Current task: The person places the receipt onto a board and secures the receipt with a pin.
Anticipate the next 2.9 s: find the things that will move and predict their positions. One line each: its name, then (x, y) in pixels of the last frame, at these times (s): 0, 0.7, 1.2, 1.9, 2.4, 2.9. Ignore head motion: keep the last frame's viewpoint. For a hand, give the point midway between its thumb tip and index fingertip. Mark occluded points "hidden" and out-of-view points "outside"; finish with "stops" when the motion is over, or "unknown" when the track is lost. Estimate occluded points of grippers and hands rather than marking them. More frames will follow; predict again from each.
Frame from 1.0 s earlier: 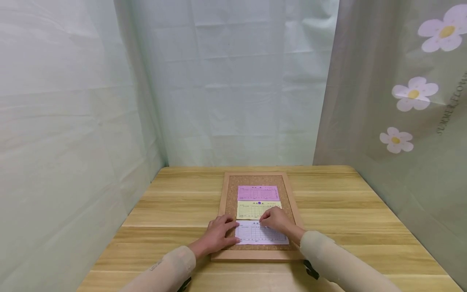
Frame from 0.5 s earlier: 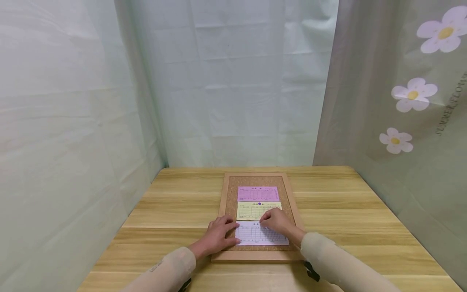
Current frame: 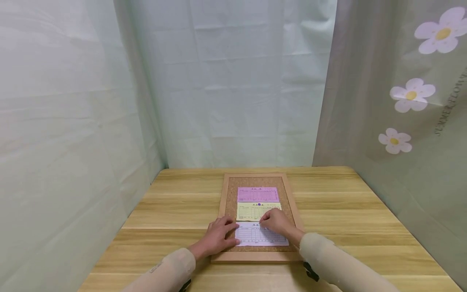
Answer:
right hand: (253, 226) (253, 226) (253, 226) (252, 227) (254, 228) (261, 230)

